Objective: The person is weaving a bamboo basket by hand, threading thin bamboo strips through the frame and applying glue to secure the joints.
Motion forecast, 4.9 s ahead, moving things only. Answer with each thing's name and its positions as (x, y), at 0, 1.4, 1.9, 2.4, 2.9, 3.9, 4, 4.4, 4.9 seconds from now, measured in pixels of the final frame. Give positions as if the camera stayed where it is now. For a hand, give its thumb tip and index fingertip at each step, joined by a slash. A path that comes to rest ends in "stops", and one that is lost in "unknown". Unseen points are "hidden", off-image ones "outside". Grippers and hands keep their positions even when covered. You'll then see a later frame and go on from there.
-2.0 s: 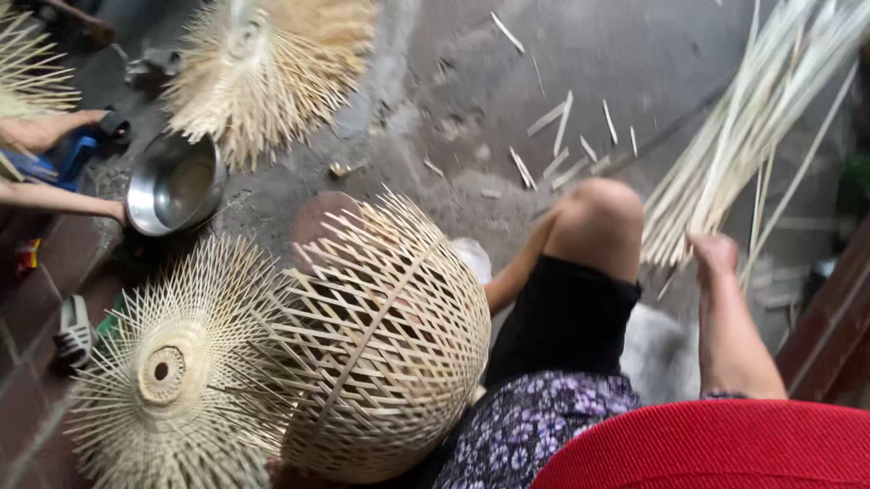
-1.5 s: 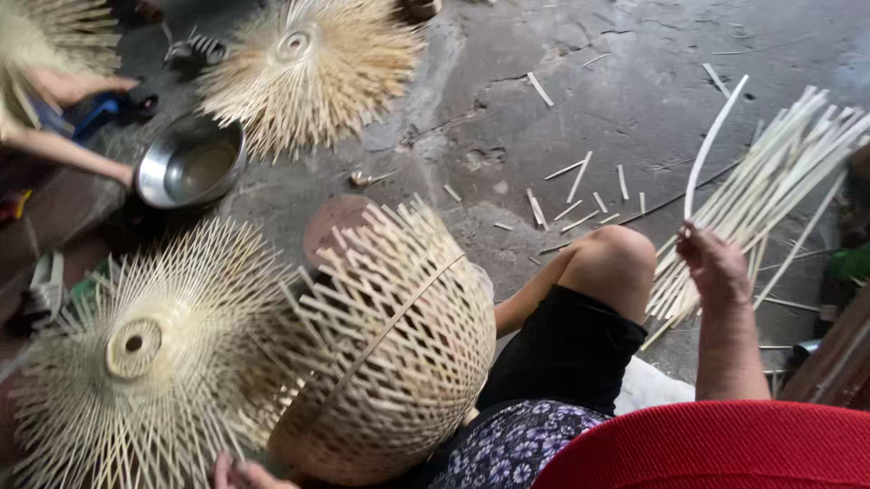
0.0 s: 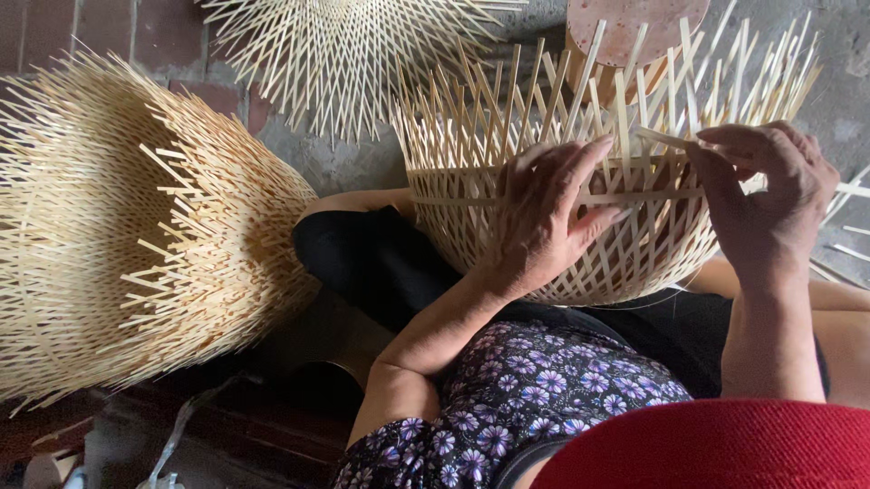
open-weave bamboo basket: (585, 190) (588, 185) (581, 175) (654, 162) (719, 177) (580, 242) (599, 189) (594, 179) (599, 177)
long thin bamboo strip: (720, 153) (701, 168) (700, 150) (837, 139) (845, 114) outside outside (804, 148) outside
glue bottle with red nozzle: hidden hidden hidden hidden hidden outside outside (760, 178) (736, 159)
left hand: (622, 214)/(601, 139) (619, 213)/(594, 136) (609, 209)/(595, 142) (621, 186)/(613, 151) (657, 179)/(627, 139) (607, 231)/(600, 190) (621, 200)/(615, 152) (617, 187)/(617, 135) (622, 189)/(625, 135)
right hand: (709, 155)/(713, 150) (652, 167)/(663, 162) (635, 166)/(644, 153) (858, 240)/outside (785, 339)/(848, 327) outside outside (703, 196)/(758, 160) (701, 182)/(728, 134)

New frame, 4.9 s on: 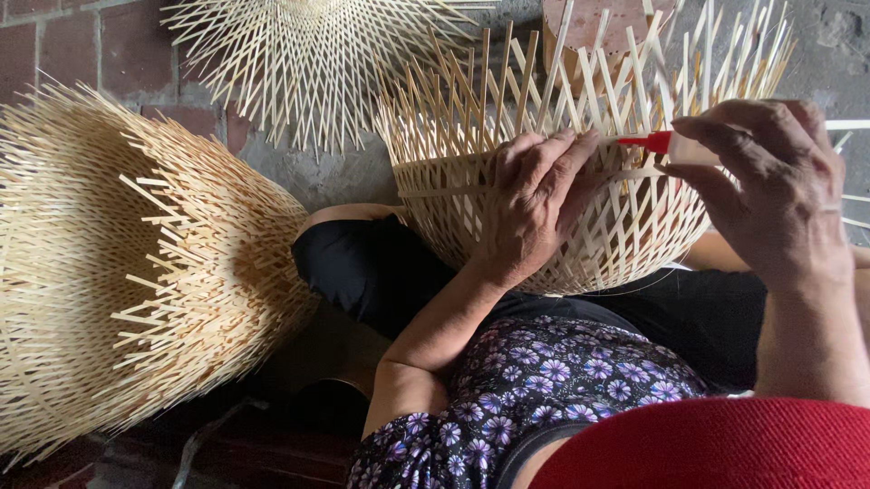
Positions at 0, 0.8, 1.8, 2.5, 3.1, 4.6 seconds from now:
open-weave bamboo basket: (571, 177) (569, 191) (559, 210) (607, 154) (563, 184) (554, 183)
long thin bamboo strip: (822, 125) (810, 144) (793, 150) (835, 119) (732, 138) (728, 113)
glue bottle with red nozzle: (693, 148) outside hidden hidden hidden hidden
left hand: (593, 186)/(590, 135) (595, 189)/(594, 142) (570, 198)/(568, 152) (605, 174)/(603, 125) (573, 194)/(569, 149) (572, 190)/(567, 154)
right hand: (665, 172)/(684, 126) outside (818, 309)/(828, 313) (817, 174)/(839, 133) (645, 139)/(654, 108) (611, 136)/(615, 132)

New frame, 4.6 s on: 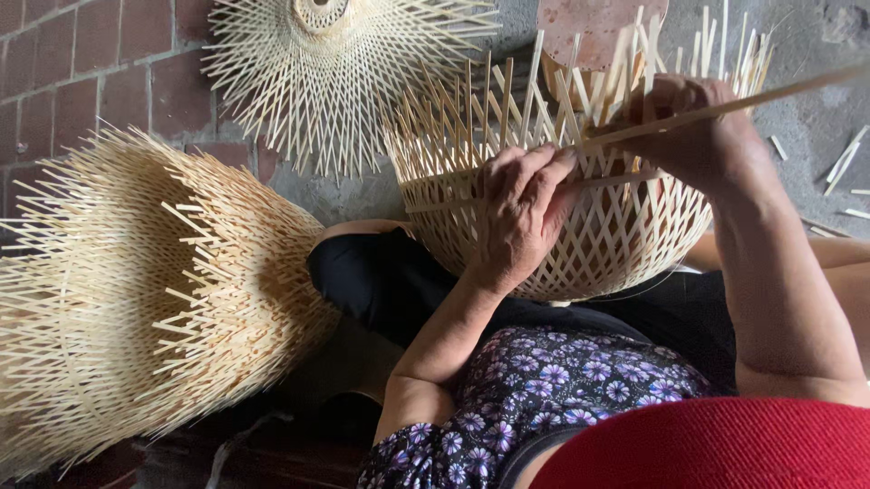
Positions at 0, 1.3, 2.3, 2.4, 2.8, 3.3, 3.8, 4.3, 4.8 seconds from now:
open-weave bamboo basket: (564, 183) (552, 183) (575, 177) (577, 177) (567, 182) (562, 196) (531, 204) (571, 197) (558, 194)
long thin bamboo strip: (727, 106) (736, 93) (725, 129) (726, 130) (725, 128) (732, 143) (700, 137) (749, 126) (742, 138)
left hand: (579, 189)/(570, 156) (583, 188)/(568, 150) (584, 195)/(573, 144) (586, 196)/(569, 141) (542, 167)/(517, 125) (555, 127)/(544, 123) (520, 146)/(520, 105) (544, 129)/(541, 110) (567, 129)/(557, 119)
right hand: (621, 135)/(626, 130) (714, 129)/(699, 135) (670, 138)/(685, 131) (676, 132)/(689, 128) (607, 172)/(611, 153) (596, 181)/(591, 158) (573, 192)/(556, 169) (577, 189)/(563, 160) (590, 180)/(571, 159)

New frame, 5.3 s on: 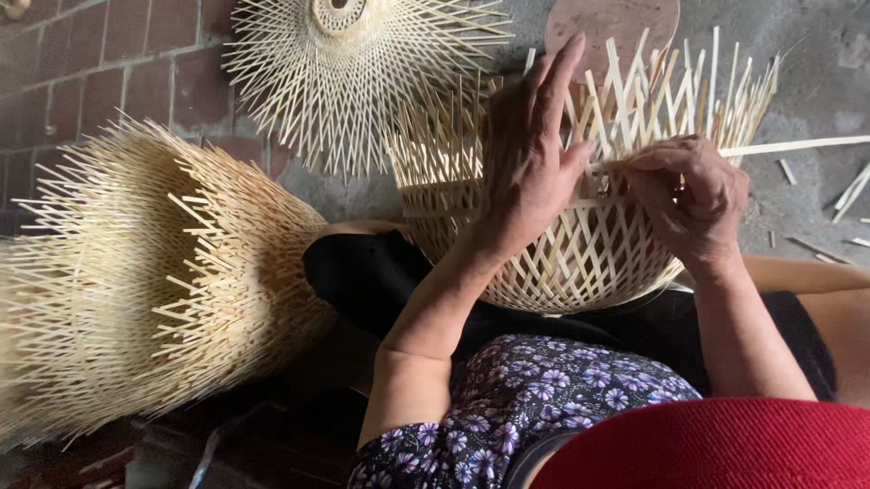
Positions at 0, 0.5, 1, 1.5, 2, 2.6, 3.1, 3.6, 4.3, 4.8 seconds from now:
open-weave bamboo basket: (571, 197) (567, 198) (568, 193) (576, 188) (593, 186) (585, 192) (586, 184) (574, 189) (565, 193) (565, 197)
long thin bamboo strip: (748, 149) (742, 147) (741, 143) (750, 136) (776, 123) (775, 144) (764, 137) (757, 147) (722, 156) (723, 156)
left hand: (590, 138)/(570, 62) (605, 131)/(597, 94) (605, 136)/(596, 59) (617, 137)/(617, 100) (613, 174)/(627, 125) (612, 175)/(628, 154) (610, 173)/(623, 150) (593, 164)/(597, 139) (579, 137)/(567, 130) (577, 144)/(572, 124)
right hand: (631, 171)/(642, 170) (610, 174)/(617, 163) (629, 161)/(642, 145) (639, 154)/(649, 139) (756, 145)/(759, 130) (659, 158)/(654, 137) (749, 183)/(749, 168) (672, 145)/(678, 156) (635, 153)/(652, 165) (635, 154)/(653, 168)

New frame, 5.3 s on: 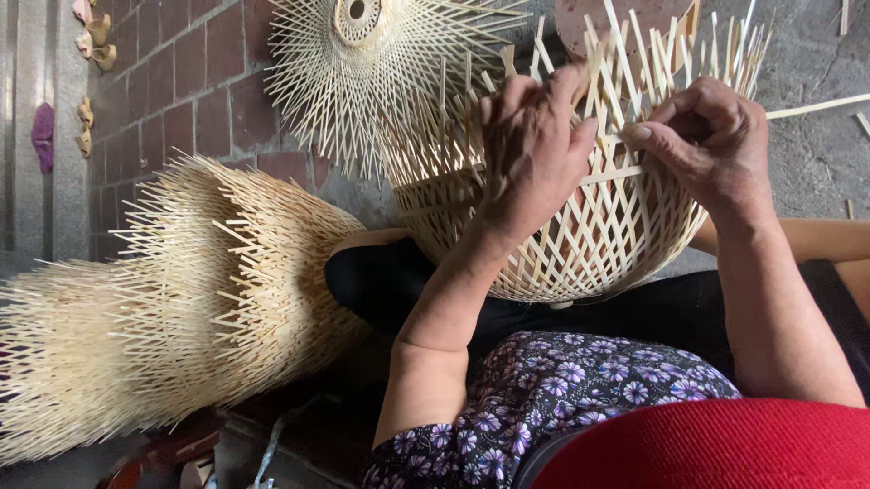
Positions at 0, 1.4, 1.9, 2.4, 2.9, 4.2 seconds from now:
long thin bamboo strip: (754, 118) (772, 107) (767, 132) (766, 87) (806, 93) (721, 132)
left hand: (599, 117)/(576, 77) (624, 161)/(617, 136) (627, 154)/(613, 138) (623, 134)/(609, 134) (622, 132)/(617, 123) (481, 213)/(409, 170)
right hand: (638, 128)/(659, 134) (646, 116)/(647, 96) (664, 114)/(668, 103) (693, 138)/(704, 133) (683, 114)/(698, 120) (780, 125)/(766, 141)

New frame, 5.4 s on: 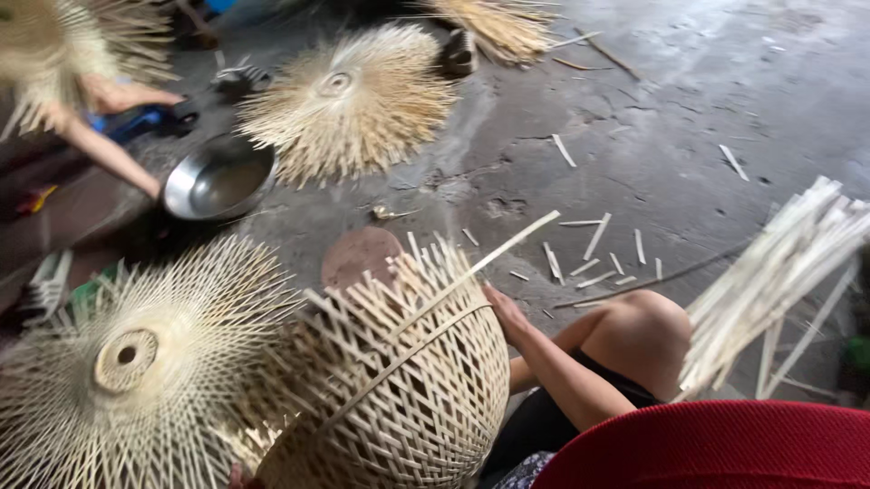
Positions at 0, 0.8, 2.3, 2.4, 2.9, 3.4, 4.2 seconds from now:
open-weave bamboo basket: (387, 380) (415, 371) (420, 338) (423, 333) (388, 352) (391, 386) (385, 351)
long thin bamboo strip: (469, 274) (517, 266) (517, 222) (482, 250) (450, 266) (485, 240) (442, 267)
left hand: (275, 379)/(277, 363) (386, 387)/(346, 357) (374, 350)/(349, 326) (389, 345)/(359, 319) (389, 348)/(361, 322) (386, 363)/(364, 340) (390, 344)/(368, 318)
right hand: (486, 285)/(473, 291) (517, 278)/(502, 294) (506, 254)/(481, 263) (504, 256)/(484, 262) (448, 265)/(446, 244) (414, 319)/(409, 308) (463, 287)/(458, 272)

